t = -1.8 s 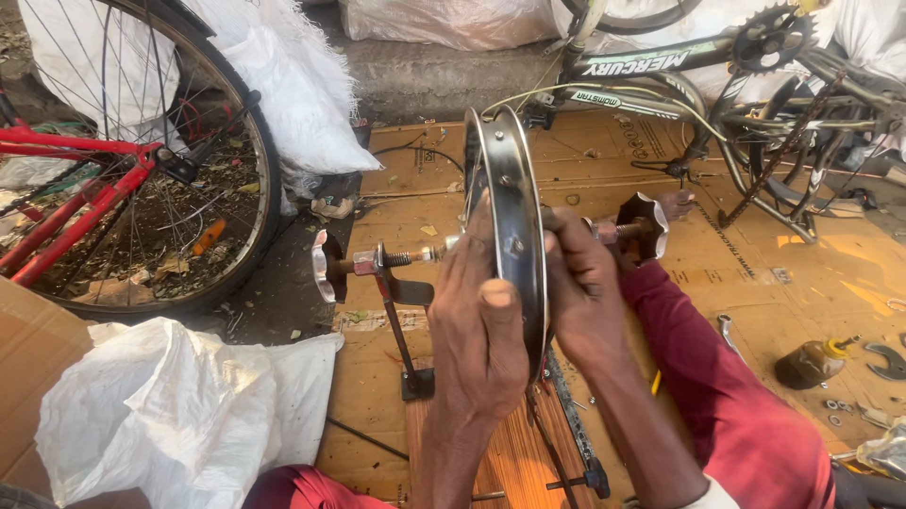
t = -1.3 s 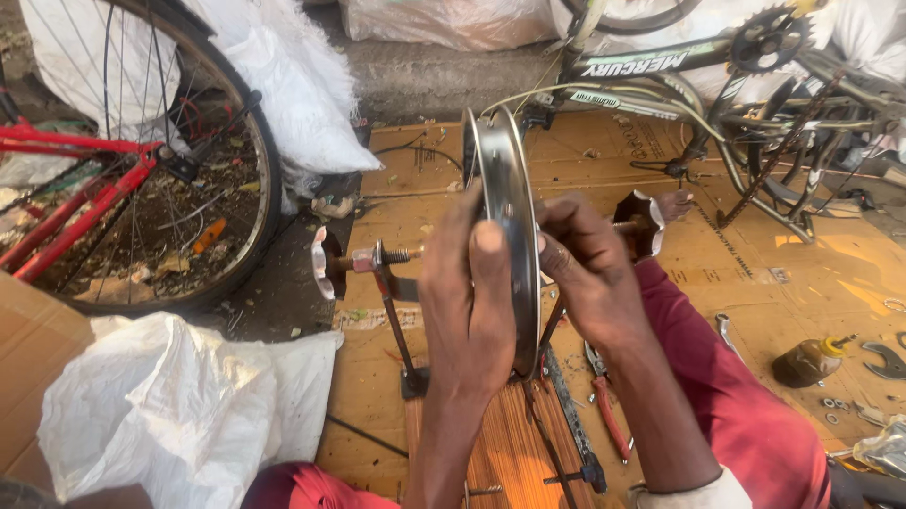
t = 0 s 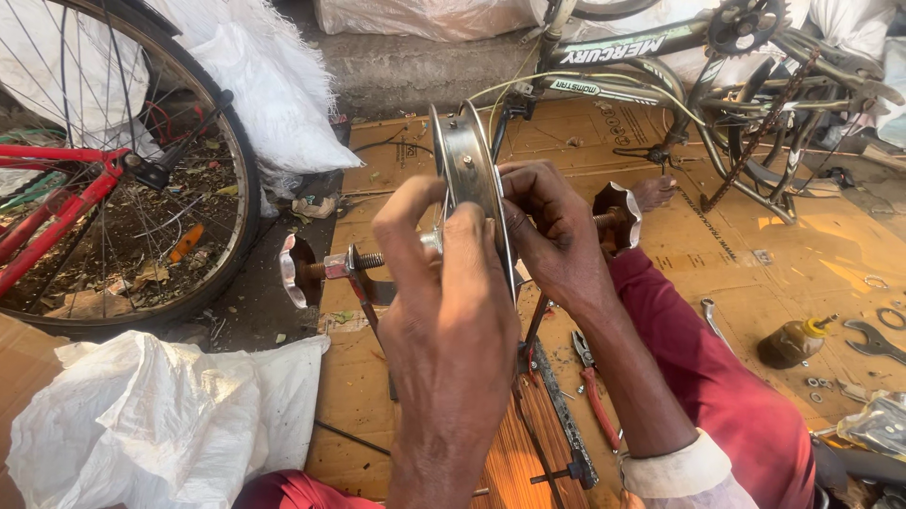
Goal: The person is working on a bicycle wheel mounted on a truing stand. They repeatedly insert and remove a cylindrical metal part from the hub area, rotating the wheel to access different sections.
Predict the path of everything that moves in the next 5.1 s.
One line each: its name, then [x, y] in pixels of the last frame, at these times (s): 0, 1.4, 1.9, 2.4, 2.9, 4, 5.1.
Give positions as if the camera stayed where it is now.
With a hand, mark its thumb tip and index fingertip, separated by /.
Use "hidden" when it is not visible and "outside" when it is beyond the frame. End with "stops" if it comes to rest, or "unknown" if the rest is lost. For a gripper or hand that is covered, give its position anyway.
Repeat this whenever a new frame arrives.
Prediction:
round metal spoke key: [430, 245] [440, 251] [447, 262] [442, 254] [434, 252] [468, 224] [456, 226]
left hand: [482, 243]/[463, 213] [458, 222]/[439, 169] [466, 222]/[440, 178] [468, 227]/[459, 208] [459, 230]/[454, 215] [443, 208]/[466, 252] [404, 214]/[466, 211]
right hand: [495, 205]/[493, 194] [496, 275]/[500, 215] [483, 263]/[463, 213] [489, 253]/[501, 239] [484, 236]/[491, 218] [489, 259]/[480, 196] [471, 216]/[488, 200]

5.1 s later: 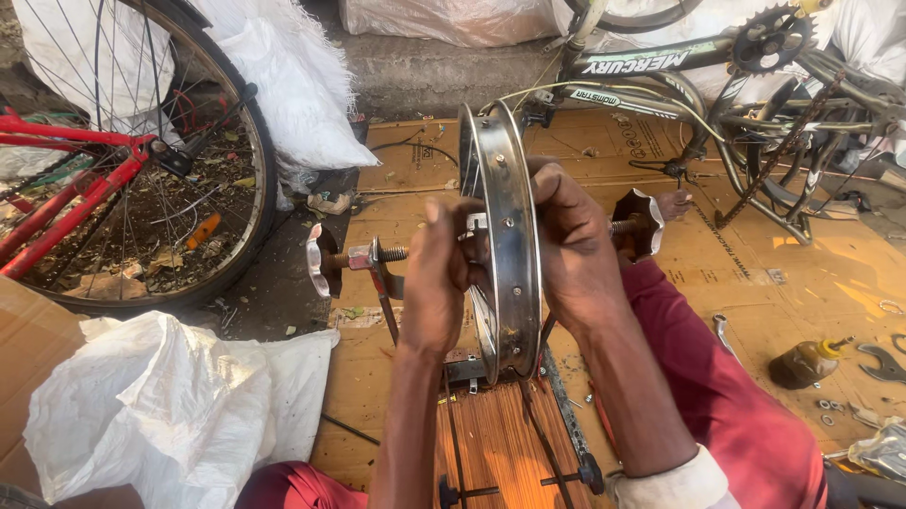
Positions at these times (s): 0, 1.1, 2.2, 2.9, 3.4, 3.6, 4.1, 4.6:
round metal spoke key: [477, 226] [481, 246] hidden [479, 234] stops
left hand: [426, 212]/[486, 212] [457, 226]/[504, 225] [469, 214]/[509, 239] [458, 232]/[490, 224] [465, 207]/[509, 236] [459, 234]/[480, 215] [459, 207]/[506, 237] [440, 211]/[492, 222]
right hand: [493, 217]/[512, 202] [483, 272]/[492, 213] [497, 267]/[494, 204] [497, 260]/[495, 196] [503, 266]/[499, 209] [474, 238]/[485, 203] [491, 252]/[499, 218] [486, 248]/[501, 208]

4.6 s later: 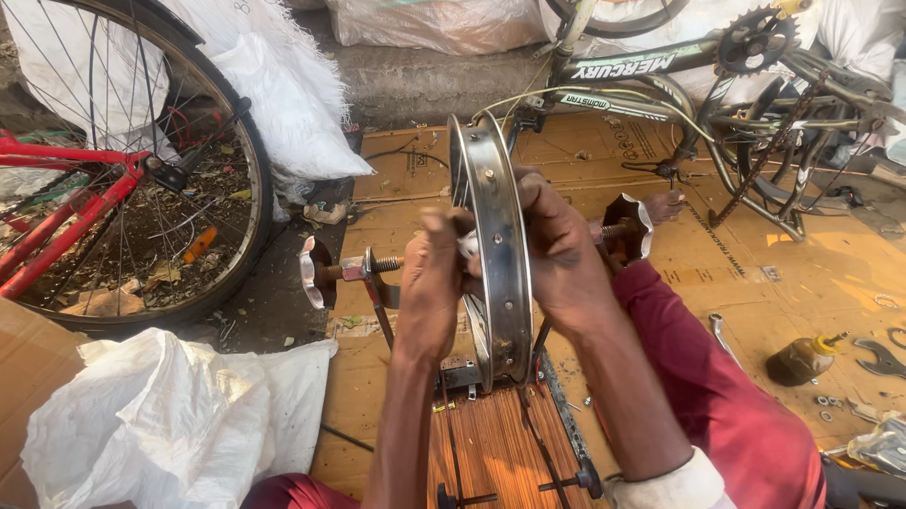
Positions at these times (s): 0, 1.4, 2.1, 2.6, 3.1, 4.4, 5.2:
round metal spoke key: [469, 246] [464, 247] hidden hidden [471, 239] hidden [536, 186]
left hand: [432, 219]/[484, 229] [435, 232]/[480, 243] [458, 207]/[500, 229] [456, 216]/[493, 245] [452, 223]/[490, 226] [455, 215]/[490, 241] [467, 177]/[438, 169]
right hand: [478, 255]/[492, 215] [464, 256]/[485, 226] [490, 257]/[482, 200] [486, 254]/[476, 206] [468, 257]/[485, 194] [497, 227]/[476, 204] [529, 215]/[541, 200]

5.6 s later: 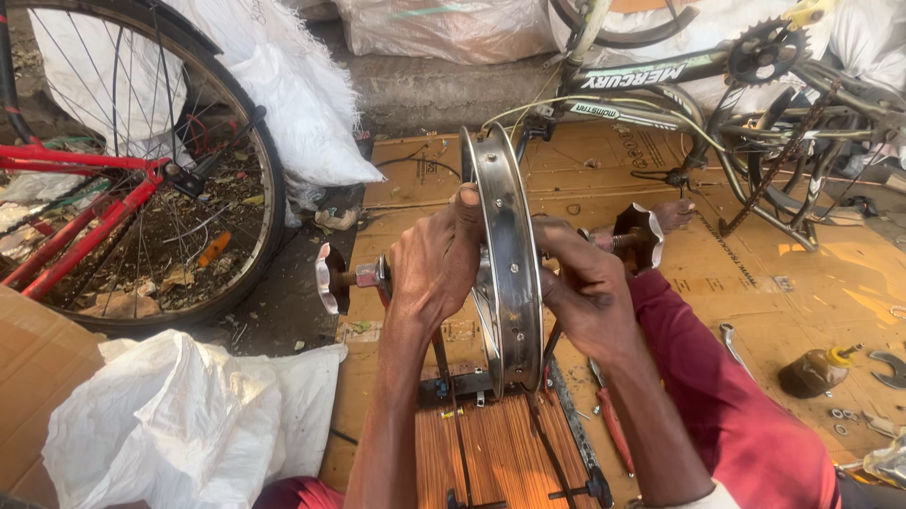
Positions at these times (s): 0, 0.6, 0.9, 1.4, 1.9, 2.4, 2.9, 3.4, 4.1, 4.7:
round metal spoke key: hidden hidden hidden hidden hidden [487, 238] [482, 251] [480, 257] [489, 242] [489, 244]
left hand: [465, 207]/[475, 252] [465, 171]/[461, 224] [462, 174]/[467, 229] [464, 172]/[466, 230] [473, 239]/[467, 227] [473, 246]/[473, 220] [468, 261]/[471, 212] [475, 258]/[465, 227] [482, 256]/[500, 213] [482, 269]/[496, 223]
right hand: [521, 274]/[514, 235] [519, 280]/[535, 238] [522, 236]/[528, 227] [504, 238]/[523, 231] [513, 279]/[495, 244] [509, 255]/[510, 238] [480, 270]/[467, 239] [494, 282]/[484, 235] [489, 265]/[484, 219] [499, 273]/[482, 208]

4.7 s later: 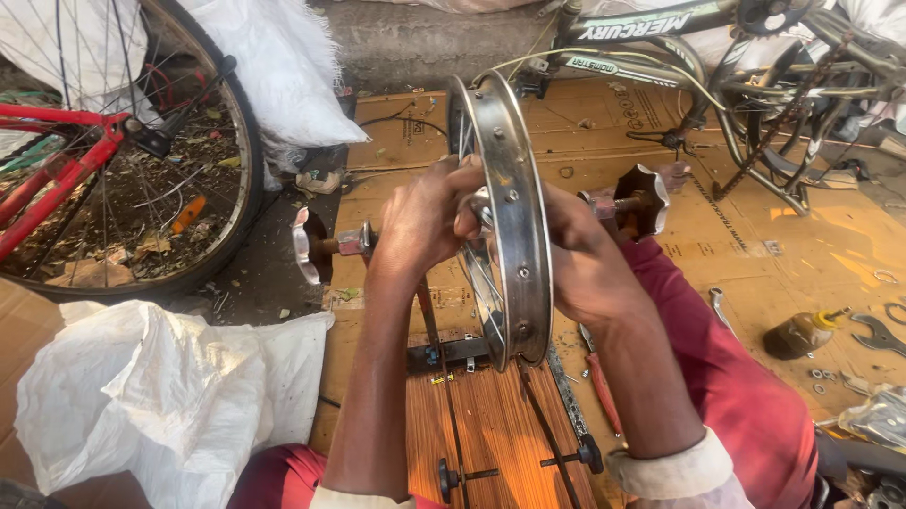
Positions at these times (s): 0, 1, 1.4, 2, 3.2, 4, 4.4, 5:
round metal spoke key: [481, 206] [488, 227] [490, 229] [486, 238] [580, 302] stops
left hand: [473, 233]/[487, 185] [480, 207]/[477, 202] [472, 231]/[461, 194] [478, 222]/[461, 192] [485, 161]/[463, 183] [486, 163]/[471, 180] [487, 161]/[469, 187] [485, 159]/[465, 185]
right hand: [493, 238]/[474, 168] [507, 234]/[503, 193] [511, 213]/[511, 196] [500, 228]/[504, 198] [529, 282]/[539, 263] [529, 285]/[546, 269] [530, 289]/[531, 243] [528, 287]/[521, 258]

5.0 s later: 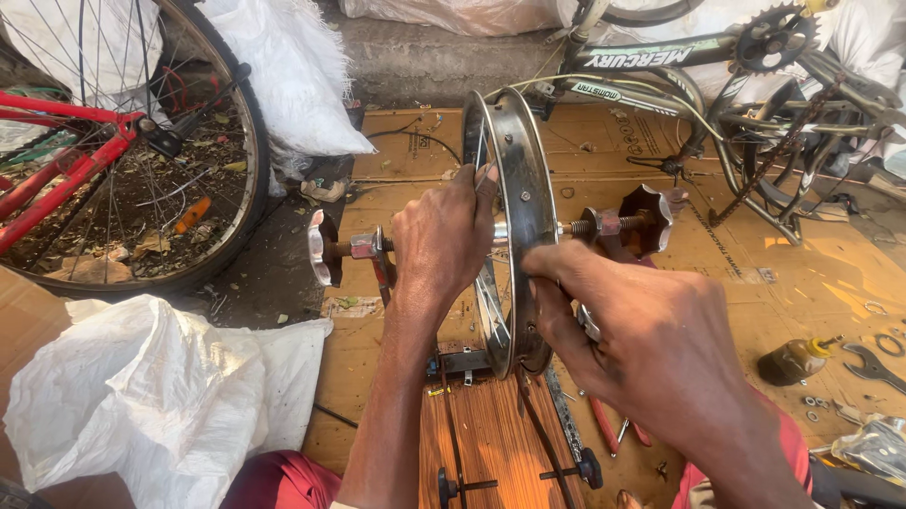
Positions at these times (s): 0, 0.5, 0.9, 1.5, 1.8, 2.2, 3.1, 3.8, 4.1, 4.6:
round metal spoke key: [586, 321] [584, 318] [581, 321] [579, 318] [576, 311] [579, 300] [594, 334] [578, 330] stops
left hand: [493, 175]/[472, 199] [493, 176]/[472, 204] [489, 176]/[468, 197] [485, 177]/[470, 199] [485, 178]/[467, 190] [461, 229]/[461, 228] [496, 254]/[493, 194] [486, 250]/[476, 195] [489, 253]/[481, 188] [508, 236]/[507, 191]
right hand: [535, 300]/[529, 270] [526, 297]/[534, 251] [530, 297]/[540, 278] [527, 292]/[540, 273] [523, 290]/[537, 266] [519, 274]/[532, 246] [587, 359]/[587, 307] [567, 364]/[575, 308] [568, 362]/[576, 312] [567, 366]/[576, 341]

